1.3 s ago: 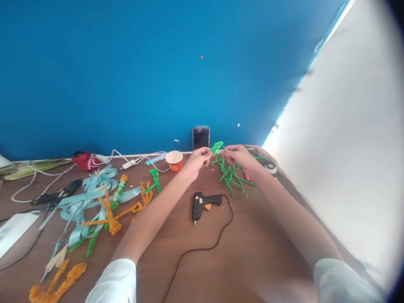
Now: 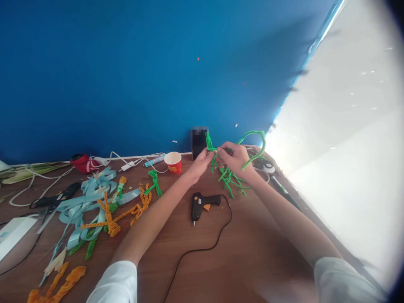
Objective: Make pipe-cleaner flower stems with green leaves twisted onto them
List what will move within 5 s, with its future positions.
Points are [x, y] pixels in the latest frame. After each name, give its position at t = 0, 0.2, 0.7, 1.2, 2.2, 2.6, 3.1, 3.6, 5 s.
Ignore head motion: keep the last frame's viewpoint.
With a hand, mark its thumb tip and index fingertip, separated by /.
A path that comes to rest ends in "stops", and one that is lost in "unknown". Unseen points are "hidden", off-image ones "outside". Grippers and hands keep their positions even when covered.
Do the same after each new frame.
green pipe-cleaner stem with leaf: [212, 149] [212, 149] [210, 149] [217, 165] [219, 151] [217, 161] [214, 153] [220, 148] [222, 164]
left hand: [216, 151]/[218, 152] [215, 150]/[218, 152] [210, 147]/[214, 154] [221, 175]/[218, 183] [214, 151]/[215, 157] [210, 166]/[212, 171] [212, 154]/[212, 164] [219, 153]/[218, 163] [219, 163]/[212, 173]
right hand: [220, 149]/[221, 155] [220, 150]/[222, 156] [219, 150]/[221, 156] [217, 160]/[221, 163] [222, 149]/[228, 155] [217, 155]/[223, 160] [217, 157]/[216, 162] [224, 147]/[228, 154] [223, 151]/[232, 158]

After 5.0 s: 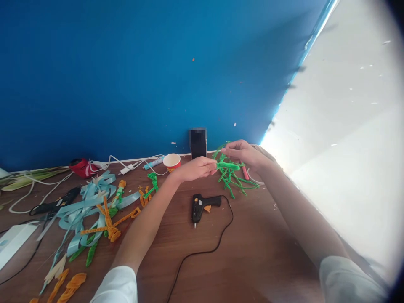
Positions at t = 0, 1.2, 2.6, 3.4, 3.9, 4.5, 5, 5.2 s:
green pipe-cleaner stem with leaf: [221, 165] [207, 140] [212, 149] [209, 153] [209, 154] [218, 171] [208, 160] [207, 159]
left hand: [218, 164]/[211, 175] [203, 142]/[205, 153] [208, 149]/[208, 153] [210, 152]/[208, 152] [211, 152]/[210, 151] [222, 173]/[218, 165] [204, 163]/[206, 157] [205, 158]/[207, 160]
right hand: [221, 151]/[231, 159] [218, 147]/[220, 157] [220, 147]/[222, 151] [220, 150]/[221, 155] [219, 150]/[222, 153] [219, 152]/[221, 156] [212, 169]/[210, 171] [212, 165]/[210, 167]

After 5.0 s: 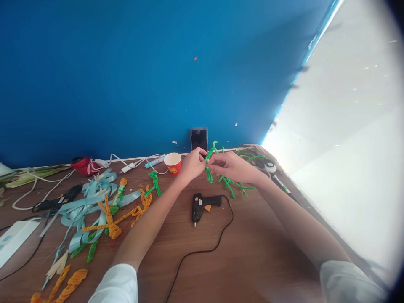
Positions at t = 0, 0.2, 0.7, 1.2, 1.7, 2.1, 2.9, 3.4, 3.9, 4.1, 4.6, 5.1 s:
green pipe-cleaner stem with leaf: [208, 159] [207, 158] [205, 149] [215, 165] [210, 167] [207, 153] [215, 185] [207, 156] [213, 161] [216, 176] [209, 165] [207, 151]
left hand: [205, 162]/[206, 157] [206, 158]/[207, 159] [207, 146]/[208, 149] [218, 168]/[215, 174] [213, 163]/[210, 170] [209, 151]/[210, 160] [219, 188]/[209, 190] [209, 153]/[208, 161] [216, 158]/[215, 167] [223, 173]/[218, 182] [212, 164]/[209, 172] [207, 146]/[209, 155]
right hand: [212, 168]/[210, 171] [212, 165]/[210, 167] [217, 153]/[217, 155] [220, 154]/[222, 155] [211, 167]/[213, 173] [220, 151]/[224, 159] [214, 156]/[218, 162] [212, 163]/[218, 167] [215, 161]/[218, 162] [216, 155]/[218, 157] [215, 155]/[216, 158] [219, 157]/[218, 159]

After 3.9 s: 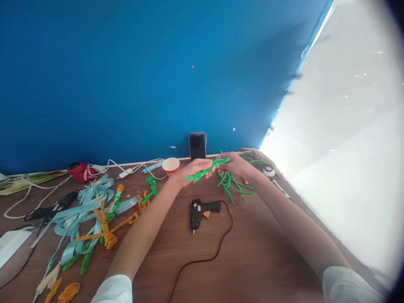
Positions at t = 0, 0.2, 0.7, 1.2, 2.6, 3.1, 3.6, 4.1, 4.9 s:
green pipe-cleaner stem with leaf: [211, 167] [214, 182] [208, 171] [205, 157] [205, 155] [210, 172] [208, 165] [207, 170] [204, 170]
left hand: [214, 164]/[214, 173] [222, 179]/[216, 188] [210, 170]/[208, 177] [206, 152]/[207, 161] [205, 153]/[207, 161] [213, 170]/[210, 178] [210, 160]/[211, 167] [209, 168]/[210, 175] [206, 166]/[206, 170]
right hand: [214, 166]/[217, 167] [214, 161]/[217, 162] [213, 161]/[214, 163] [218, 162]/[217, 164] [213, 157]/[213, 156] [215, 158]/[218, 154] [213, 162]/[211, 162] [210, 165]/[213, 160] [209, 169]/[206, 156]

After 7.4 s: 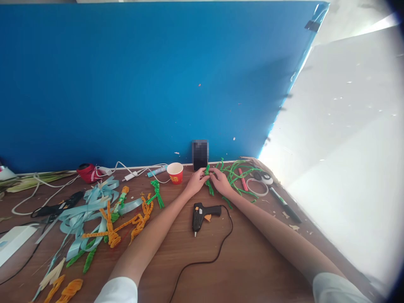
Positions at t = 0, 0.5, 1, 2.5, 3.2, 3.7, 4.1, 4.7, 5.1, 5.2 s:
left hand: [209, 176]/[210, 170] [207, 174]/[208, 173] [208, 175]/[209, 175] [207, 173]/[208, 172] [204, 169]/[205, 169] [207, 172]/[209, 170] [208, 175]/[212, 169] [204, 171]/[206, 169] stops
right hand: [212, 175]/[208, 171] [213, 173]/[211, 174] [216, 172]/[214, 173] [209, 175]/[208, 178] [215, 172]/[214, 176] [210, 175]/[210, 176] [210, 176]/[210, 181] [211, 175]/[211, 177] stops

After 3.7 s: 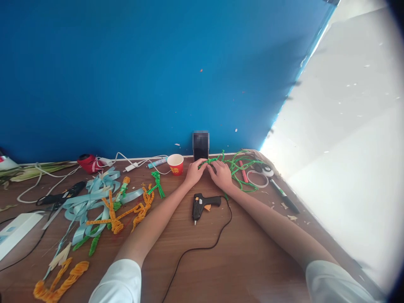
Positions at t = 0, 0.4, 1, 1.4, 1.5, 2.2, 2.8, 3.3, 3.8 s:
green pipe-cleaner stem with leaf: [206, 163] [209, 164] [207, 161] [207, 162] [207, 162] [209, 164] [213, 169] [215, 171] [211, 170]
left hand: [207, 163]/[209, 161] [208, 166]/[212, 160] [204, 163]/[206, 161] [203, 164]/[206, 163] [203, 164]/[205, 163] [206, 163]/[209, 166] [213, 173]/[214, 167] [208, 173]/[215, 169] [211, 172]/[209, 172]

